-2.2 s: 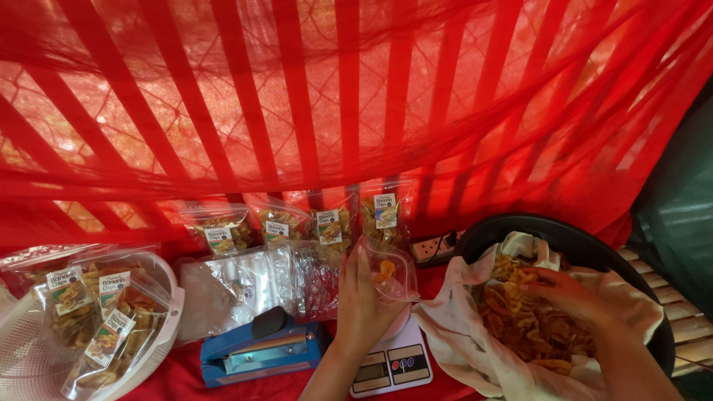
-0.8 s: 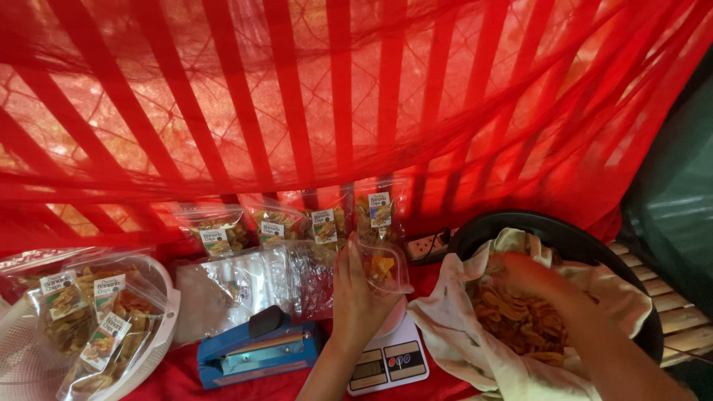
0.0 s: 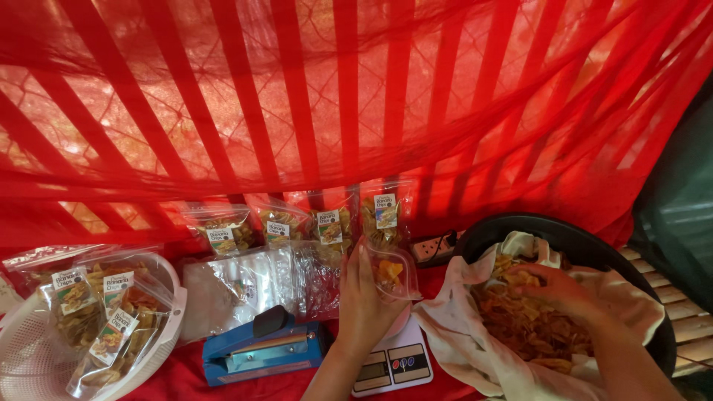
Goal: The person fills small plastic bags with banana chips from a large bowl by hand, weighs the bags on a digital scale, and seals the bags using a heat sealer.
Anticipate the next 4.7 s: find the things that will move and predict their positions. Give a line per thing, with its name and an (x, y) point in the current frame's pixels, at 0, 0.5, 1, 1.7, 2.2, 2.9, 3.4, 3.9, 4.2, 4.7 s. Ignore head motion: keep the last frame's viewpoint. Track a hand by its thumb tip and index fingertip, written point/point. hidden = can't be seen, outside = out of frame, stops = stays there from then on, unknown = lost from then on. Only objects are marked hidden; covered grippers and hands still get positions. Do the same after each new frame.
clear labeled zip bag of banana chips: (392, 277) (400, 277) (386, 277) (375, 263) (387, 247) (399, 270) (403, 273) (396, 273) (384, 288) (391, 285)
handful of banana chips: (519, 280) (452, 231) (376, 240) (369, 252) hidden hidden hidden hidden hidden hidden
left hand: (415, 292)/(360, 243) (425, 295)/(370, 241) (411, 284)/(352, 241) (398, 273)/(338, 235) (354, 290)/(370, 286) (365, 299)/(378, 295) (366, 307)/(385, 288) (402, 294)/(340, 253) (372, 270)/(372, 248) (381, 269)/(371, 258)
right hand: (515, 292)/(506, 274) (446, 236)/(431, 215) (370, 251)/(367, 218) (373, 286)/(374, 266) (419, 222)/(415, 213) (417, 254)/(408, 238) (417, 244)/(404, 225) (400, 261)/(393, 252) (392, 283)/(384, 277) (486, 235)/(478, 226)

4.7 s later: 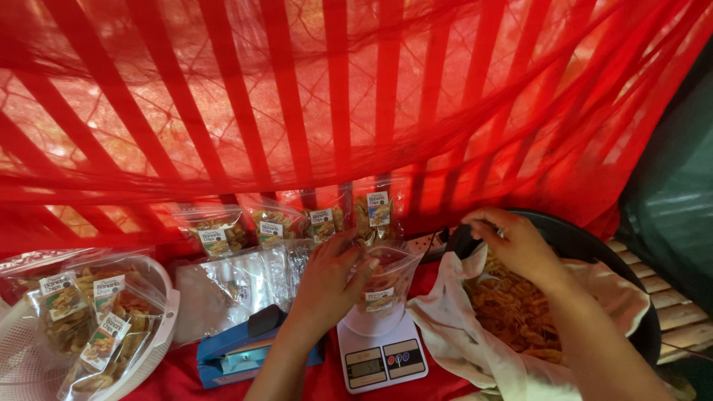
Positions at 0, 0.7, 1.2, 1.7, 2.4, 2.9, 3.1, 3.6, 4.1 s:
handful of banana chips: hidden hidden hidden hidden (513, 284) (504, 238) (454, 212) (384, 233) (392, 230)
left hand: (373, 266)/(363, 256) (367, 269)/(360, 257) (365, 268)/(357, 255) (365, 267)/(357, 256) (368, 269)/(363, 257) (375, 268)/(362, 260) (373, 267)/(361, 264) (372, 270)/(367, 257) (367, 279)/(374, 273)
right hand: (476, 231)/(469, 222) (491, 330)/(477, 301) (495, 333)/(482, 306) (503, 328)/(488, 309) (517, 290)/(513, 279) (504, 246)/(498, 235) (453, 224)/(444, 205) (388, 248)/(375, 228) (398, 243)/(387, 227)

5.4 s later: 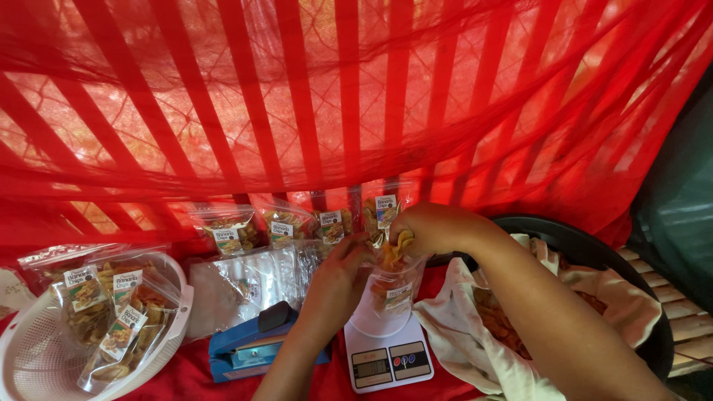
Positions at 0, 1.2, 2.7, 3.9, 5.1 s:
clear labeled zip bag of banana chips: (394, 286) (390, 275) (383, 273) (382, 279) (381, 281)
left hand: (370, 270)/(373, 261) (363, 266)/(364, 256) (357, 277)/(359, 257) (348, 269)/(350, 260) (354, 284)/(356, 257)
right hand: (413, 259)/(394, 242) (504, 290)/(504, 281) (560, 227)/(558, 221) (520, 314)/(516, 287) (527, 293)/(522, 264)

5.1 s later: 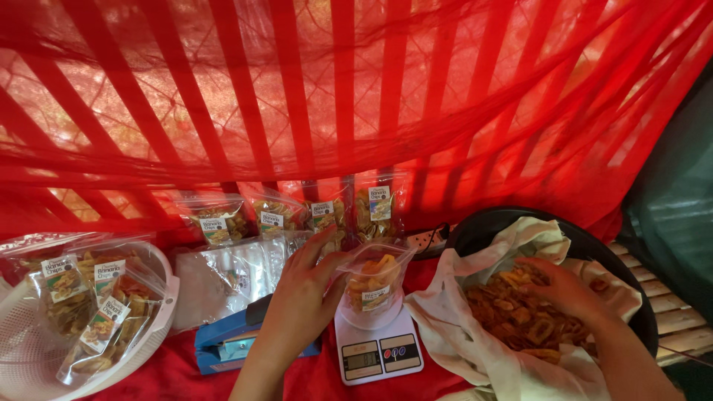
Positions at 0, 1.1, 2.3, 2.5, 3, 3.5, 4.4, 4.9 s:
handful of banana chips: (520, 278) (380, 251) hidden hidden hidden hidden hidden hidden
left hand: (346, 282)/(349, 255) (348, 288)/(355, 264) (344, 277)/(345, 268) (342, 273)/(344, 265) (340, 276)/(337, 247) (335, 279)/(332, 251) (326, 277)/(325, 254) (332, 282)/(330, 259)
right hand: (520, 290)/(515, 260) (398, 255)/(379, 239) (371, 251)/(367, 245) (366, 252)/(358, 245) (466, 228)/(459, 222) (492, 329)/(488, 299) (536, 318)/(530, 291) (530, 278)/(520, 264)

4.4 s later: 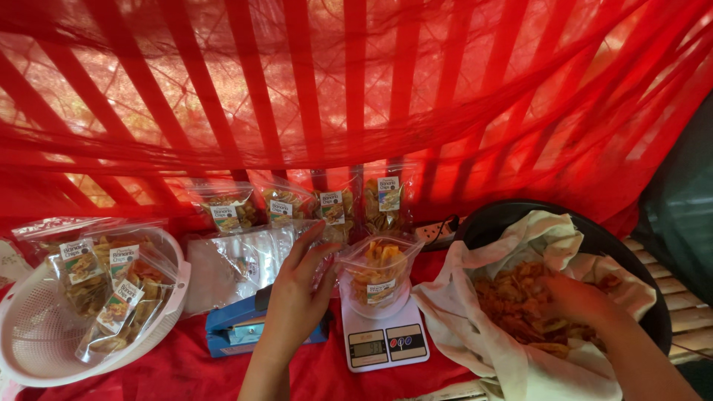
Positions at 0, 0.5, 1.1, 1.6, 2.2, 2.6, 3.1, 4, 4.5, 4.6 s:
pinch of banana chips: hidden (525, 279) (380, 249) hidden hidden hidden hidden hidden hidden hidden
small handful of banana chips: hidden hidden hidden hidden (521, 290) (517, 287) (477, 228) (378, 255) hidden hidden
left hand: (336, 268)/(336, 245) (342, 273)/(340, 250) (345, 278)/(342, 255) (341, 272)/(338, 251) (340, 274)/(339, 253) (344, 275)/(342, 254) (353, 280)/(352, 255) (362, 282)/(370, 256) (337, 322)/(330, 309) (343, 327)/(339, 314)
right hand: (543, 315)/(538, 288) (539, 275)/(530, 261) (392, 247)/(380, 225) (529, 338)/(533, 310) (531, 299)/(526, 280) (525, 288)/(522, 282) (491, 234)/(481, 224) (394, 254)/(367, 255) (396, 274)/(394, 266) (398, 266)/(394, 258)

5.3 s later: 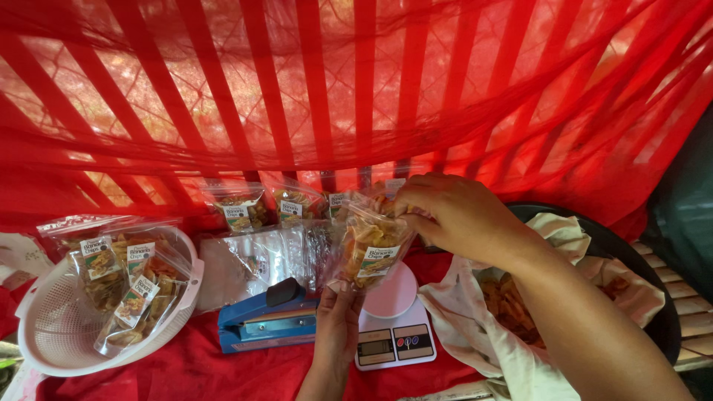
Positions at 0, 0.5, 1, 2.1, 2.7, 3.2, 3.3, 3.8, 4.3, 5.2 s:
clear labeled zip bag of banana chips: (371, 245) (391, 246) (385, 262) (392, 262) stops
pinch of banana chips: hidden hidden hidden hidden hidden hidden hidden (518, 258) (402, 225) hidden
left hand: (342, 283)/(349, 280) (352, 292)/(358, 289) (367, 317)/(358, 309) (363, 274)/(324, 228) (355, 275)/(329, 236) (353, 277)/(334, 241) (351, 277)/(331, 243) (351, 278)/(336, 246) (350, 283)/(337, 252) (363, 268)/(353, 239)
right hand: (406, 220)/(395, 208) (409, 229)/(398, 205) (393, 250)/(388, 238) (449, 227)/(436, 213) (512, 307)/(510, 295) (531, 304)/(529, 289) (535, 302)/(527, 285) (519, 265)/(522, 256) (410, 233)/(399, 212) (440, 236)/(429, 230)

